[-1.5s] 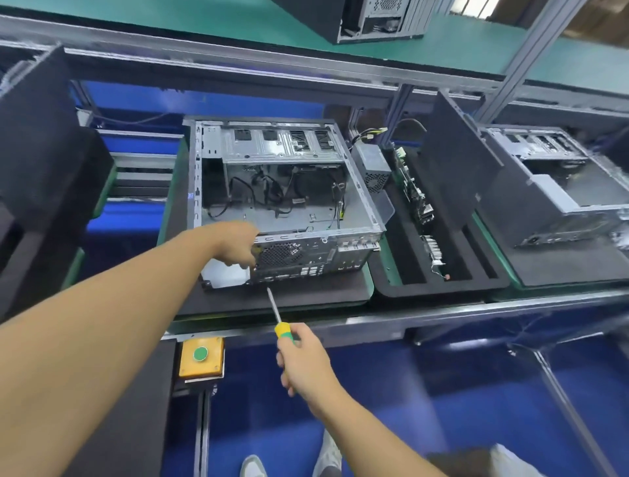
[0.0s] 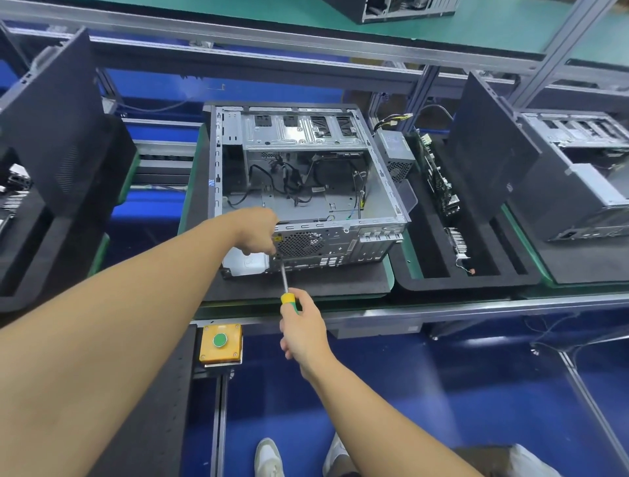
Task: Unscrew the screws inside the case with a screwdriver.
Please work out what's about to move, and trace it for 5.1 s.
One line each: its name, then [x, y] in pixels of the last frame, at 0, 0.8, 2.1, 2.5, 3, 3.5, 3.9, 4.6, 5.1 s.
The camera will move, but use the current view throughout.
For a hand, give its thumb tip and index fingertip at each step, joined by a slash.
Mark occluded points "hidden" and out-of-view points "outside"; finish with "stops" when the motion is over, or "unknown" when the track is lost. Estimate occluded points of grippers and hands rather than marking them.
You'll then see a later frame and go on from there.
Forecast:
green and yellow screwdriver: [288, 299] [287, 309] [289, 305] [288, 303] [280, 314] [285, 308] stops
right hand: [288, 305]/[281, 291] [287, 309]/[269, 310] [279, 312]/[292, 319] [288, 308]/[284, 325] [280, 312]/[257, 327] [282, 312]/[285, 332] [290, 312]/[262, 331] [286, 314]/[258, 329] [290, 310]/[275, 324]

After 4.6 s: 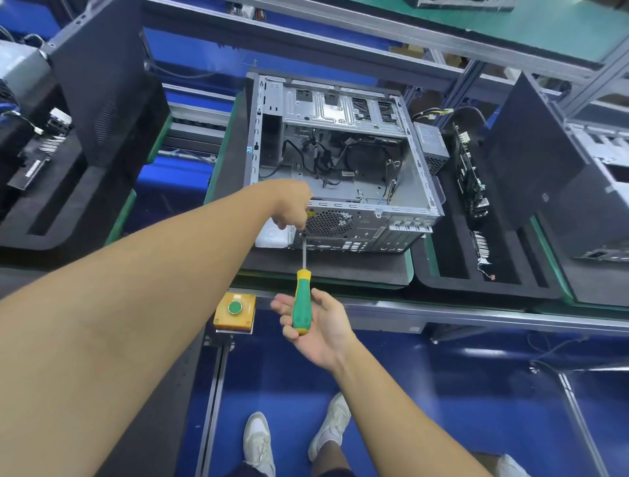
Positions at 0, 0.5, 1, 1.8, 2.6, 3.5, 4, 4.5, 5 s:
green and yellow screwdriver: [303, 288] [306, 288] [313, 283] [304, 287] [309, 287] [316, 289] [320, 290] [384, 273] [516, 278]
left hand: [299, 223]/[285, 225] [300, 223]/[285, 221] [300, 222]/[286, 220] [297, 221]/[287, 218] [301, 222]/[305, 206] [312, 235]/[310, 242] [299, 242]/[307, 244] [349, 257]/[347, 269] [452, 264]/[453, 269]
right hand: [307, 290]/[278, 301] [312, 287]/[294, 299] [311, 290]/[309, 304] [305, 286]/[285, 294] [298, 281]/[297, 293] [303, 290]/[312, 287] [315, 282]/[309, 288] [373, 263]/[369, 275] [505, 275]/[503, 280]

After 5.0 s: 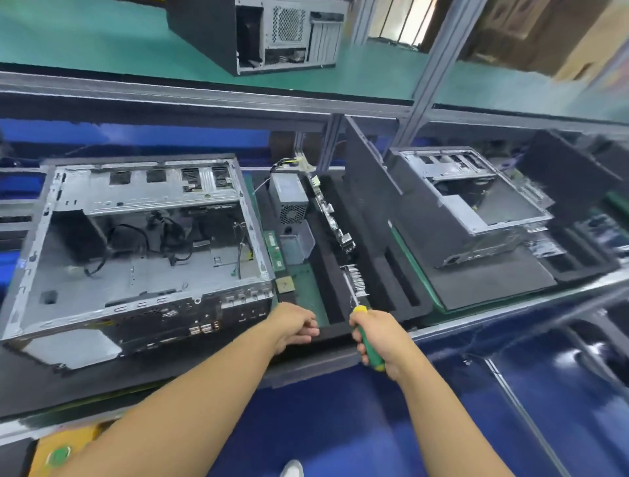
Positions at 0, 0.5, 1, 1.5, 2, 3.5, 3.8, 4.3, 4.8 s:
green and yellow screwdriver: [362, 321] [367, 293] [320, 304] [216, 423] [189, 396] [196, 392] [196, 377] [189, 390] [187, 394]
left hand: [312, 317]/[315, 321] [325, 283]/[328, 284] [205, 269]/[224, 255] [164, 322]/[176, 280] [170, 319]/[177, 282] [166, 318]/[173, 301] [167, 318]/[175, 295] stops
right hand: [352, 321]/[351, 327] [359, 290]/[356, 296] [313, 298]/[309, 304] [211, 411]/[203, 422] [188, 381]/[179, 391] [195, 374]/[178, 386] [192, 371]/[199, 387] [185, 373]/[172, 396] [180, 377]/[170, 396]

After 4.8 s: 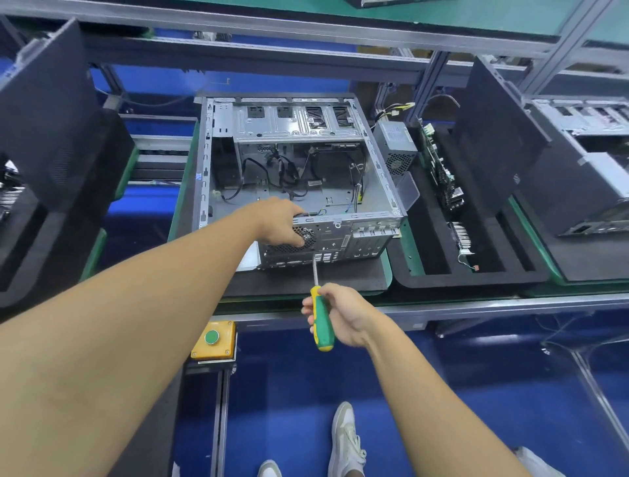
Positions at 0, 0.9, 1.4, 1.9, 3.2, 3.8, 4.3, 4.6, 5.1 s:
green and yellow screwdriver: [319, 306] [320, 298] [322, 302] [318, 307] [326, 295] [327, 296] [324, 306] [327, 296] [327, 294]
left hand: [304, 239]/[308, 221] [303, 239]/[304, 226] [305, 239]/[305, 223] [295, 245]/[287, 235] stops
right hand: [313, 291]/[307, 304] [315, 296]/[321, 309] [314, 282]/[303, 297] [313, 292]/[299, 308] [320, 299]/[329, 310] [325, 294]/[323, 304] [316, 287]/[313, 304] [320, 292]/[326, 313] [323, 297]/[332, 308]

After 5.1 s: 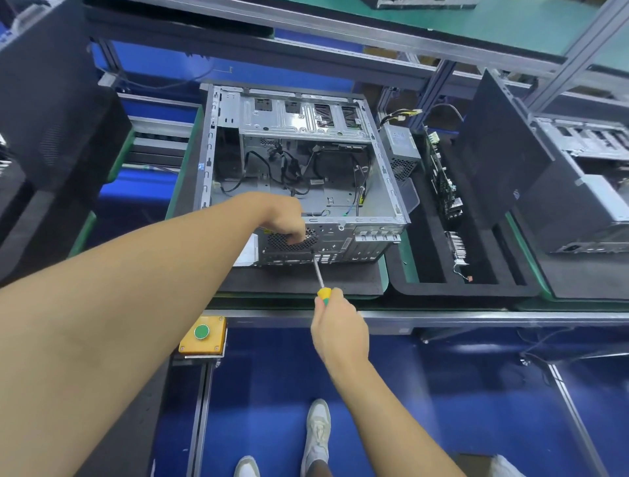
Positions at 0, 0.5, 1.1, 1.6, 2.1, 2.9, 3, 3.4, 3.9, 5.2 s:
green and yellow screwdriver: [324, 296] [320, 299] [318, 304] [320, 304] [321, 304] [323, 304] [325, 306] [377, 305] [478, 265] [297, 283]
left hand: [293, 242]/[288, 234] [292, 242]/[287, 232] [290, 242]/[285, 230] [292, 242]/[286, 234] [308, 234]/[323, 194] [312, 254]/[316, 257] [311, 255]/[315, 258] [324, 273]/[330, 284] [425, 262]/[429, 261] [276, 234]/[274, 214]
right hand: [320, 299]/[328, 311] [312, 298]/[318, 309] [314, 298]/[316, 311] [313, 303]/[317, 307] [310, 302]/[324, 302] [311, 302]/[324, 302] [315, 308]/[327, 306] [366, 312]/[374, 305] [466, 256]/[472, 260] [295, 268]/[285, 262]

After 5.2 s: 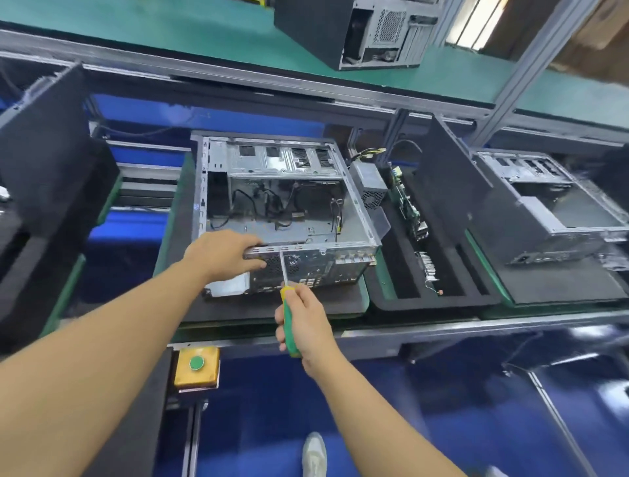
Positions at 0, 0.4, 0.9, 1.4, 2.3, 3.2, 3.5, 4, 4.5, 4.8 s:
green and yellow screwdriver: [288, 304] [271, 310] stops
right hand: [286, 290]/[276, 286] [268, 300]/[261, 285] [270, 300]/[261, 287] [266, 297]/[253, 308] [250, 304]/[261, 312] [262, 301]/[261, 309] [257, 299]/[253, 313] [256, 305]/[269, 317] [272, 303]/[260, 313] [263, 312]/[270, 326]

